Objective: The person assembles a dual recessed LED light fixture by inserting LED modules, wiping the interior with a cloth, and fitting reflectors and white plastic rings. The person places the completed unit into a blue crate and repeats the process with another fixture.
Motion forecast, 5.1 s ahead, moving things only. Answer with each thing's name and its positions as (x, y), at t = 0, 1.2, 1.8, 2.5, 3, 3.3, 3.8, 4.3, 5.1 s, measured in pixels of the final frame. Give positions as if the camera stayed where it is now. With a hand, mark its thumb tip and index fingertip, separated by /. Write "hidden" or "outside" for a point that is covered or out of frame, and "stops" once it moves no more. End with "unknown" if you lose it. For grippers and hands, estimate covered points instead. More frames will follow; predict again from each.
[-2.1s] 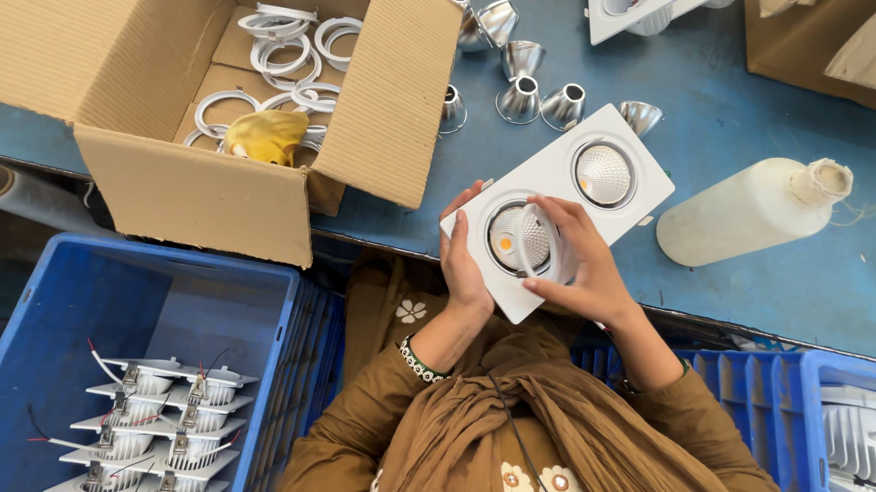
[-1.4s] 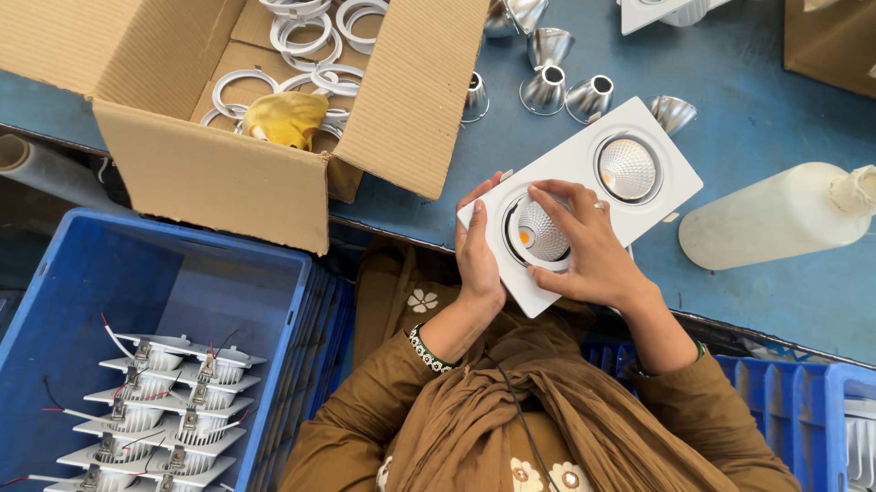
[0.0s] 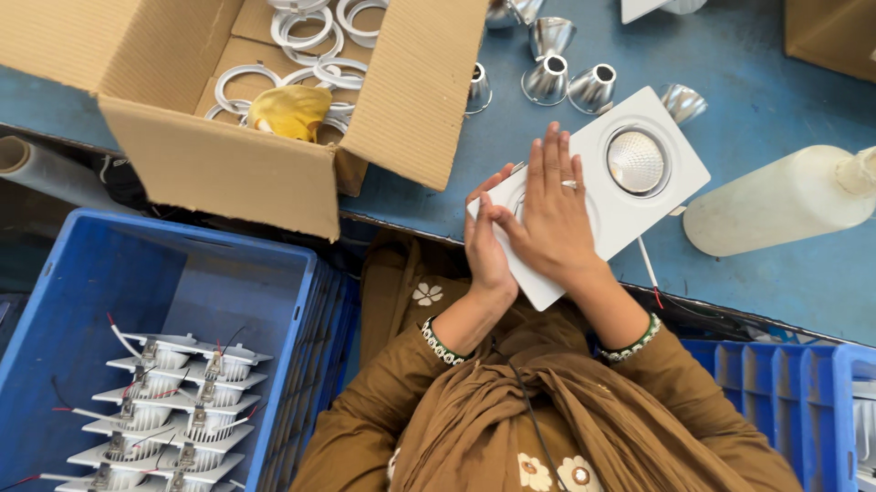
white dual LED light fixture: (591, 195) (596, 202) (603, 208) (603, 214) (606, 208) (596, 208) (604, 209) (604, 209) (583, 206)
white plastic ring: (545, 219) (547, 224) (551, 229) (545, 231) (554, 229) (548, 228) (548, 228) (548, 228) (553, 243)
white plastic ring: hidden hidden hidden hidden hidden outside (591, 200) (623, 199) (622, 156)
left hand: (478, 194)/(500, 176) (477, 180)/(502, 171) (481, 182)/(507, 172) (403, 69)/(411, 66) (323, 86)/(332, 78) (327, 2)/(320, 1) (592, 175)/(596, 182) (561, 146)/(549, 107) (543, 188)/(545, 191)
right hand: (487, 209)/(539, 141) (495, 212)/(543, 135) (523, 221)/(577, 134) (512, 233)/(557, 164) (539, 219)/(561, 158) (616, 196)/(611, 133) (567, 255)/(614, 137) (639, 230)/(624, 140) (594, 173)/(652, 116)

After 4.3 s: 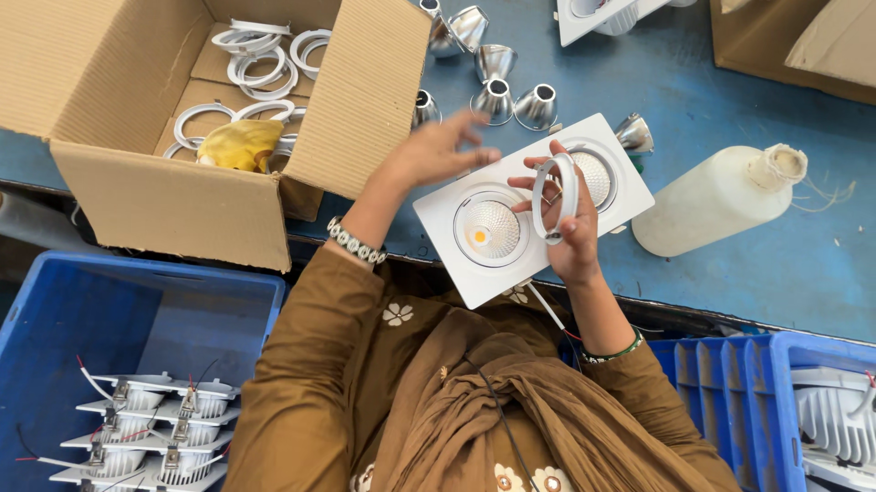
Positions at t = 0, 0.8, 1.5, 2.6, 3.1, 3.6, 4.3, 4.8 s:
white plastic ring: (490, 228) (501, 246) (501, 243) (507, 245) (506, 245) (504, 244) (498, 241) (497, 248)
white plastic ring: (554, 198) (563, 160) (561, 158) (564, 155) (561, 160) (556, 156) (552, 155) (549, 166)
left hand: (500, 154)/(489, 119) (490, 194)/(495, 198) (493, 194)/(499, 197) (497, 195)/(502, 195) (497, 196)/(500, 200) (484, 194)/(492, 200) (480, 190)/(490, 196) (468, 205)/(471, 198)
right hand: (566, 224)/(554, 144) (539, 177)/(586, 120) (536, 163)/(587, 130) (540, 161)/(580, 129) (579, 115)/(620, 84) (550, 113)/(609, 74) (583, 225)/(573, 208) (536, 202)/(548, 164)

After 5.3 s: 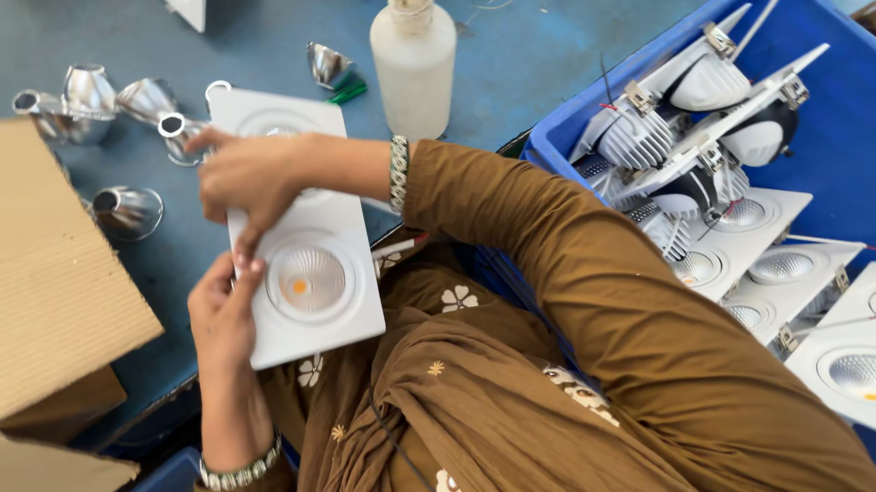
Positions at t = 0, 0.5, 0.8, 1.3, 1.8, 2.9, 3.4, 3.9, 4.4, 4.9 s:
white dual LED light fixture: (297, 225) (512, 204) (863, 136) outside (789, 168) (765, 147) (716, 193) hidden hidden hidden
white plastic ring: (309, 279) (457, 286) (817, 115) (838, 258) (754, 203) (741, 182) hidden hidden hidden hidden
white plastic ring: (278, 134) (608, 55) outside outside (816, 139) (784, 113) hidden hidden hidden hidden
left hand: (258, 263)/(260, 252) (441, 239)/(441, 202) (554, 120)/(572, 73) (471, 198)/(477, 193) (468, 199)/(477, 190) (465, 205)/(471, 196) (450, 277)/(453, 269) (389, 350)/(390, 337) (331, 399)/(339, 382) outside
right hand: (255, 265)/(251, 225) (450, 248)/(473, 156) (825, 196)/outside outside (842, 149)/(839, 162) (817, 116)/(811, 130) (663, 100)/(676, 93) (391, 234)/(360, 200) (283, 336)/(240, 281) (278, 344)/(241, 318)

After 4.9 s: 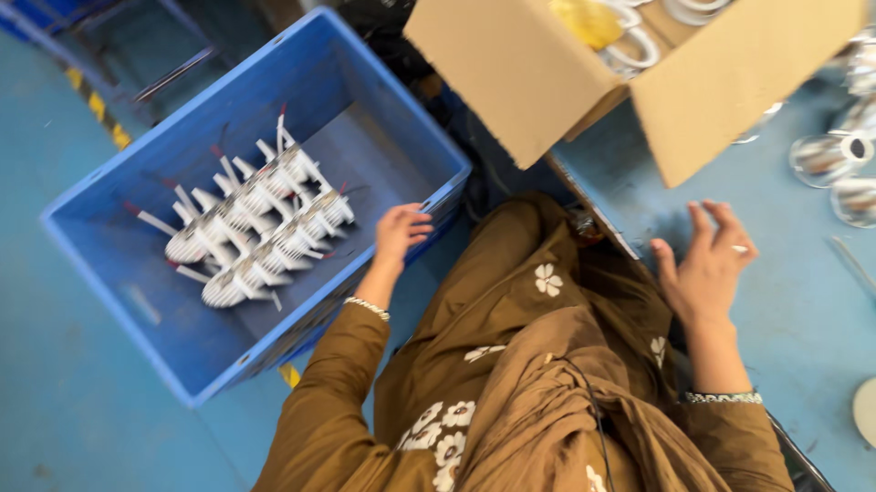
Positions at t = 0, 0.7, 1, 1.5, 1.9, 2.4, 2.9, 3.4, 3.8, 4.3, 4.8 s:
white dual LED light fixture: (318, 178) (321, 151) (329, 147) (343, 129) (342, 80) (599, 61) outside outside outside outside outside
left hand: (411, 212)/(418, 207) (349, 161)/(328, 160) (347, 158)/(331, 160) (341, 141)/(334, 135) (345, 124)/(336, 110) (506, 154)/(506, 106) outside outside (669, 344)/(634, 345) (610, 268)/(626, 240) (616, 252)/(621, 246)
right hand: (653, 243)/(693, 213) (502, 176)/(501, 146) (508, 162)/(509, 132) (508, 175)/(508, 131) (515, 186)/(537, 168) (719, 305)/(699, 295) outside outside/(853, 323) (843, 341)/(814, 334) (873, 368)/(836, 352) outside/(843, 334)

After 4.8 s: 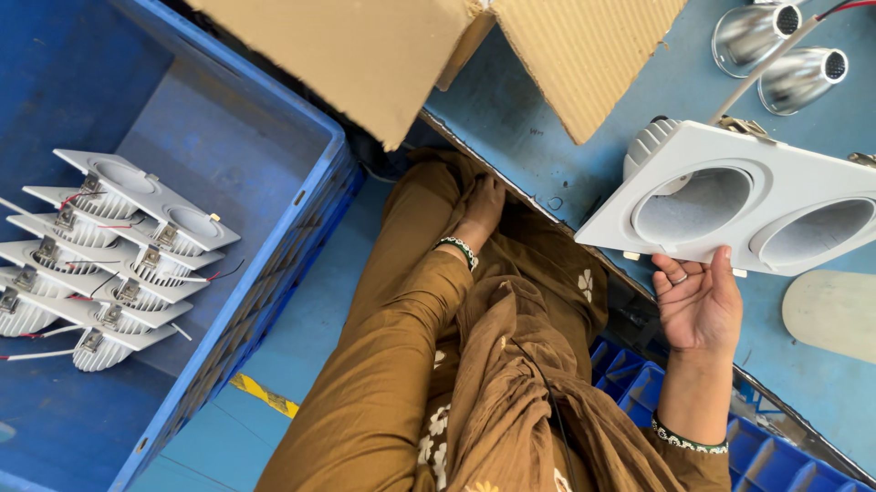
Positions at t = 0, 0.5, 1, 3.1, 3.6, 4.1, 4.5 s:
white dual LED light fixture: (757, 208) (761, 207) (758, 203) (782, 229) (795, 235) stops
yellow cloth: outside outside outside outside outside (562, 76) (561, 213)
left hand: (499, 186)/(502, 177) (498, 171)/(497, 161) (497, 182)/(496, 175) outside outside (589, 199)/(587, 181) (665, 378)/(697, 386)
right hand: (730, 250)/(691, 238) (725, 252)/(683, 241) (722, 246)/(679, 237) (734, 273)/(697, 246) (699, 307)/(694, 284) (722, 352)/(717, 304) (715, 323)/(694, 270)

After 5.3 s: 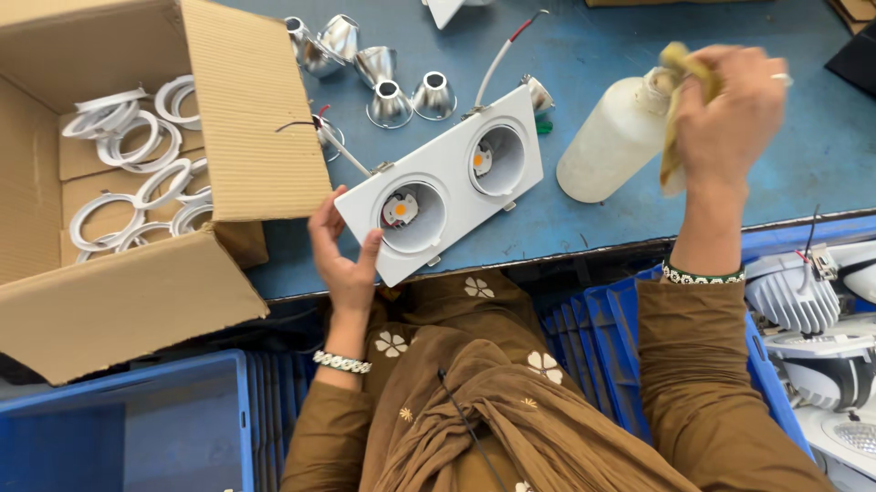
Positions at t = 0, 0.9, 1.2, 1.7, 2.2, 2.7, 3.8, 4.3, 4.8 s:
yellow cloth: (683, 109) (671, 145) (651, 113) (740, 106) (443, 218) (400, 211) (409, 216) stops
white plastic bottle: (616, 137) (659, 76) (610, 140) (626, 143) stops
left hand: (378, 230)/(336, 199) (374, 228)/(370, 205) (377, 230)/(372, 207) (376, 231)/(369, 207) (377, 226)/(370, 201) (382, 227)/(376, 200) (383, 227)/(379, 204) (385, 229)/(372, 194) (384, 229)/(372, 195)
right hand: (697, 95)/(692, 73) (723, 122)/(742, 95) (608, 129)/(668, 87) (792, 78)/(757, 66) (459, 213)/(456, 197) (407, 245)/(400, 218) (392, 268)/(404, 218) (394, 271)/(399, 215) (391, 275)/(406, 221)

